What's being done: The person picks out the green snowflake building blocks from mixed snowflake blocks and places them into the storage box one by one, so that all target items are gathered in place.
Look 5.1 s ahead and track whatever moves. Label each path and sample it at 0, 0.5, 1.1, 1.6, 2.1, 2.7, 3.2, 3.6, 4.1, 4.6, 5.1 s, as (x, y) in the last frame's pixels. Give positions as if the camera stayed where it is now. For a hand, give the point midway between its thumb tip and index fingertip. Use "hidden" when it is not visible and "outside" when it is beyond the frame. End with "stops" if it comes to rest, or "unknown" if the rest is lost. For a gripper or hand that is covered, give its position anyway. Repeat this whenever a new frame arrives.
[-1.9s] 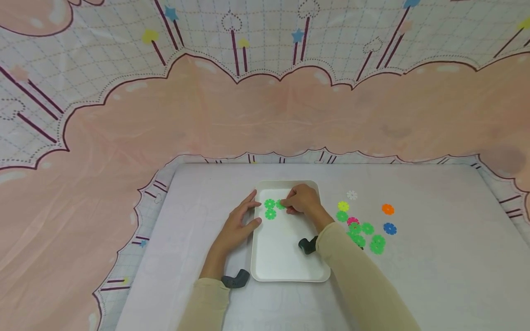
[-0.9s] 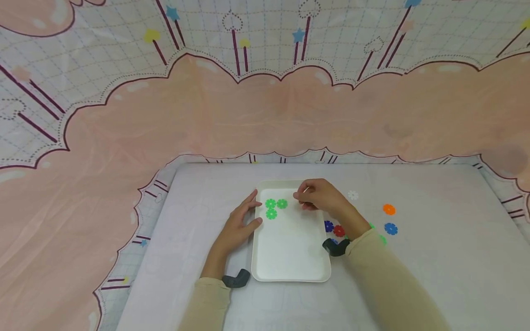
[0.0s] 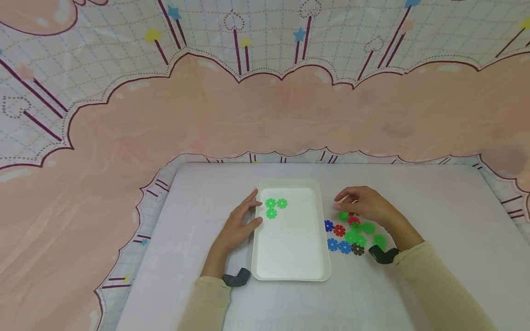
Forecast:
green snowflake block: (343, 216) (343, 216) (342, 216) (343, 216) (345, 216) (345, 216) (342, 211) (337, 208) (327, 203) (311, 202) (296, 205)
right hand: (329, 205) (337, 211) (335, 216) (335, 217) (338, 215) (338, 212) (337, 208) (333, 206) (322, 201) (306, 200) (291, 203)

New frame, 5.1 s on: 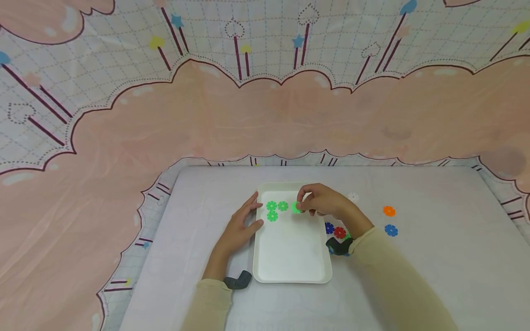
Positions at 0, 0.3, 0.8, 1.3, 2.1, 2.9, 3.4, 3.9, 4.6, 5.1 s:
green snowflake block: (296, 208) (290, 209) (284, 211) (284, 214) stops
right hand: (291, 205) (286, 206) (280, 208) (281, 210) stops

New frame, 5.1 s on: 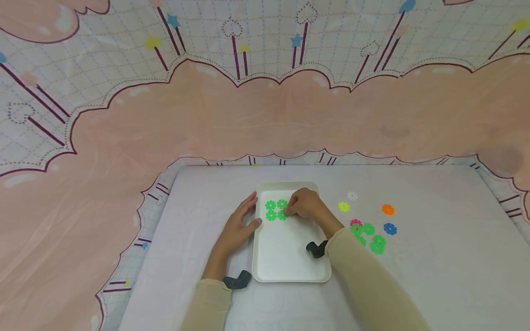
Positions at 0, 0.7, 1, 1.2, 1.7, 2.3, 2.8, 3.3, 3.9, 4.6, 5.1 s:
green snowflake block: (357, 228) (357, 228) (357, 228) (357, 228) (357, 228) (357, 228) (354, 236) (355, 236) (359, 235) (357, 229) (346, 222)
right hand: (282, 211) (297, 204) (317, 209) (325, 212) (343, 228) (348, 236) (347, 235) (347, 236) (354, 233) (349, 224) (338, 219)

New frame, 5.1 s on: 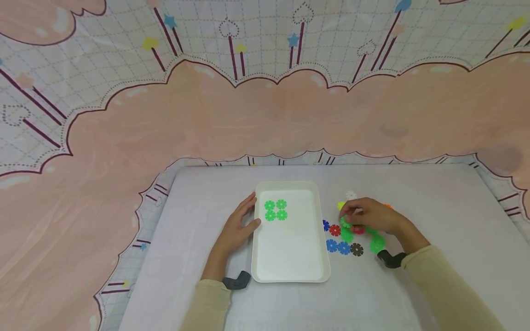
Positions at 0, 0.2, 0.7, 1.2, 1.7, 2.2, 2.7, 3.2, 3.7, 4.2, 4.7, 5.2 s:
green snowflake block: (345, 222) (338, 219) (323, 214) (298, 213) (282, 218) (274, 226) stops
right hand: (337, 219) (331, 218) (314, 212) (291, 211) (277, 216) (271, 223) (270, 225) (270, 224) (270, 224) (270, 224) (271, 223) (281, 214)

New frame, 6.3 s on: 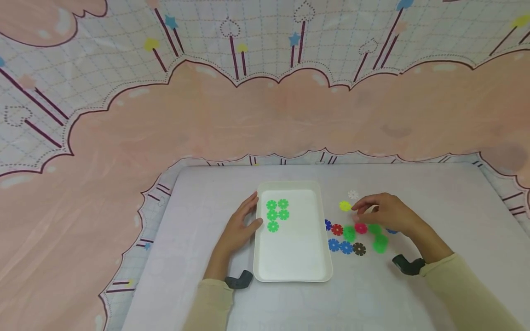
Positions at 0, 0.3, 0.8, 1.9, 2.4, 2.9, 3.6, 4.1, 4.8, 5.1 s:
green snowflake block: (381, 240) (381, 240) (381, 240) (376, 234) (374, 230) (373, 227) (370, 223) (348, 215) (311, 211) (295, 213)
right hand: (347, 215) (361, 218) (368, 229) (367, 227) (366, 227) (368, 226) (362, 220) (340, 214) (305, 209) (291, 212)

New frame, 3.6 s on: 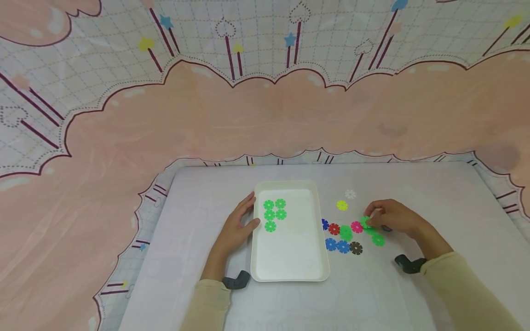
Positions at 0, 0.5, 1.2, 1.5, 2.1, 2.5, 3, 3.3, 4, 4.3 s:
green snowflake block: (366, 222) (345, 215) (308, 210) (292, 213) (281, 223) stops
right hand: (359, 220) (337, 213) (302, 209) (288, 212) (278, 222) (277, 224) stops

